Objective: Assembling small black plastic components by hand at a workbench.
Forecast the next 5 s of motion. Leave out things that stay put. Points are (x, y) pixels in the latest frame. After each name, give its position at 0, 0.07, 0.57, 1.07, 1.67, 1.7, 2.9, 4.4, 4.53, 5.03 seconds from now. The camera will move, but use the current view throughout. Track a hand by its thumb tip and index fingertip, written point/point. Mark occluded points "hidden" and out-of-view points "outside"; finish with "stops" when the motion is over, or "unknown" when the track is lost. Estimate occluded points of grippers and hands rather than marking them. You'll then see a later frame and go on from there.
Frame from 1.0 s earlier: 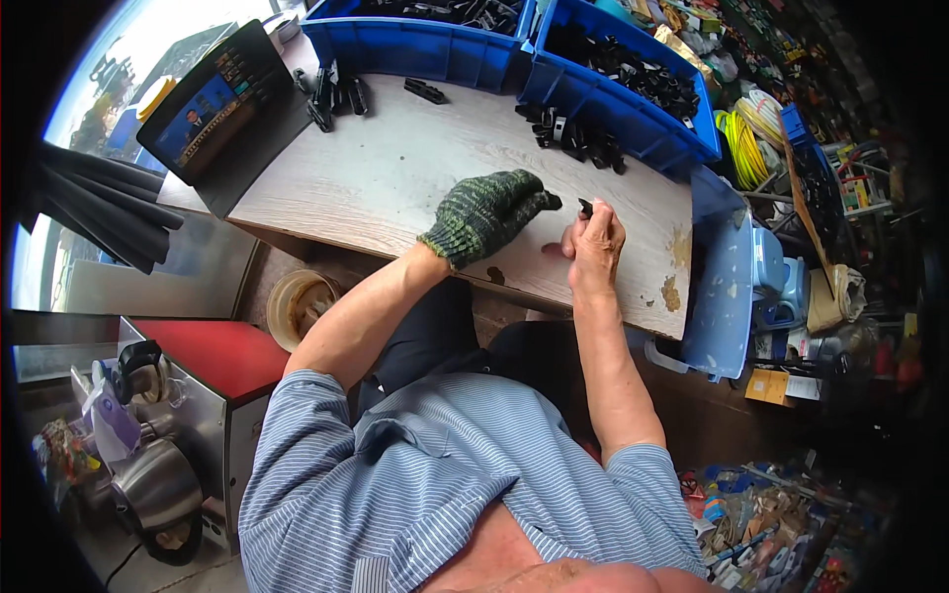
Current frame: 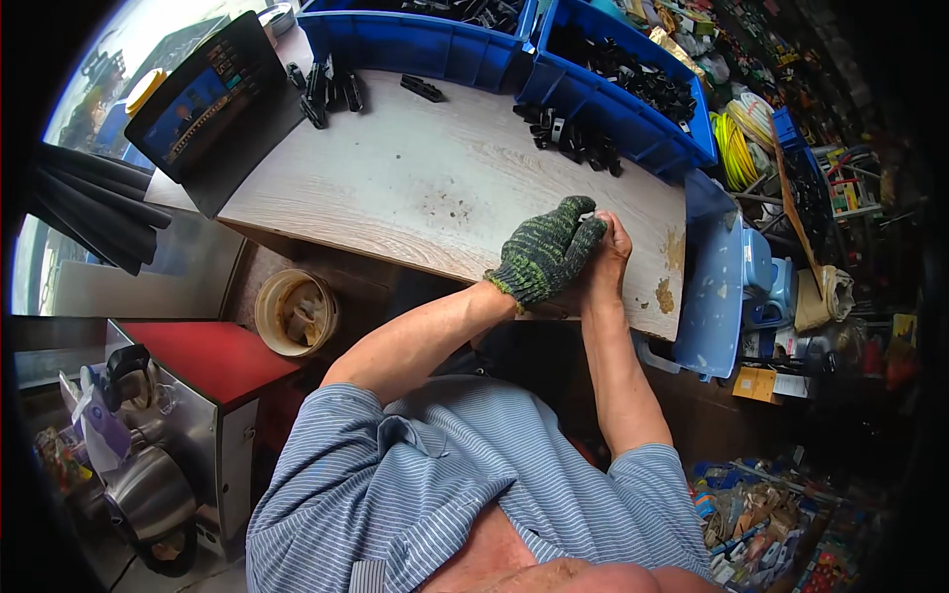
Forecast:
black plastic clip body: (423, 89) (423, 89) (428, 91) (458, 119) (495, 159) (511, 169) (480, 143) hidden (590, 220) (686, 218)
left hand: (589, 221)/(582, 199) (581, 219)/(578, 196) (426, 93)/(420, 79) (451, 121)/(441, 117) (504, 159)/(508, 138) (514, 168)/(520, 144) (561, 198)/(566, 187) (581, 219)/(582, 195) (558, 186)/(555, 169) (538, 174)/(540, 164)
right hand: (600, 210)/(589, 226) (600, 211)/(589, 227) (703, 226)/(689, 240) (625, 170)/(626, 180) (612, 176)/(608, 183) (605, 180)/(602, 187) (565, 202)/(562, 221) (600, 210)/(593, 231) (611, 208)/(601, 230) (694, 229)/(681, 235)

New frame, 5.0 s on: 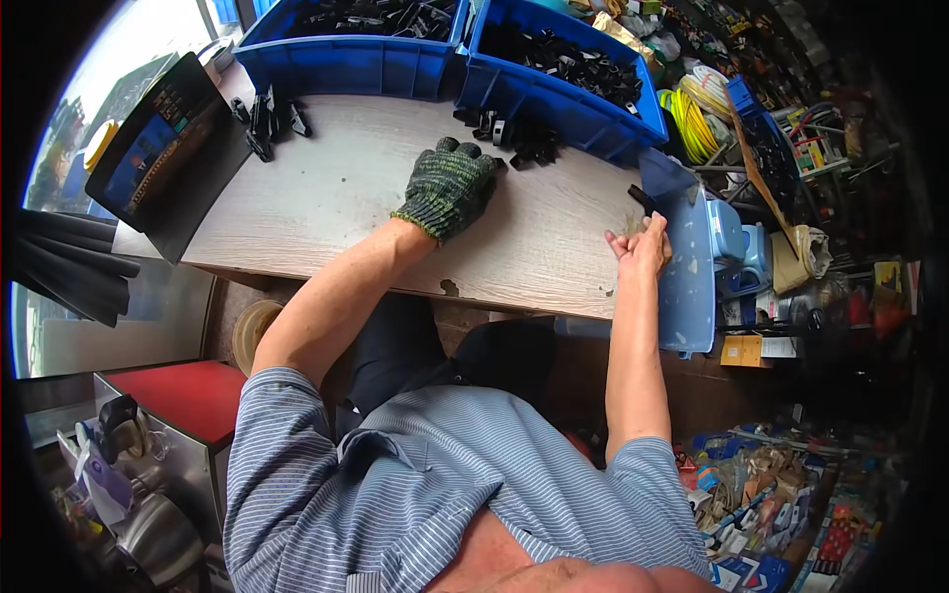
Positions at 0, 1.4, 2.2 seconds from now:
small black plastic lever: (500, 163) hidden (506, 200)
left hand: (485, 177)/(487, 167) (492, 178)/(489, 165) (299, 165)/(294, 158)
right hand: (654, 209)/(642, 217) (503, 183)/(499, 191) (517, 182)/(507, 205)

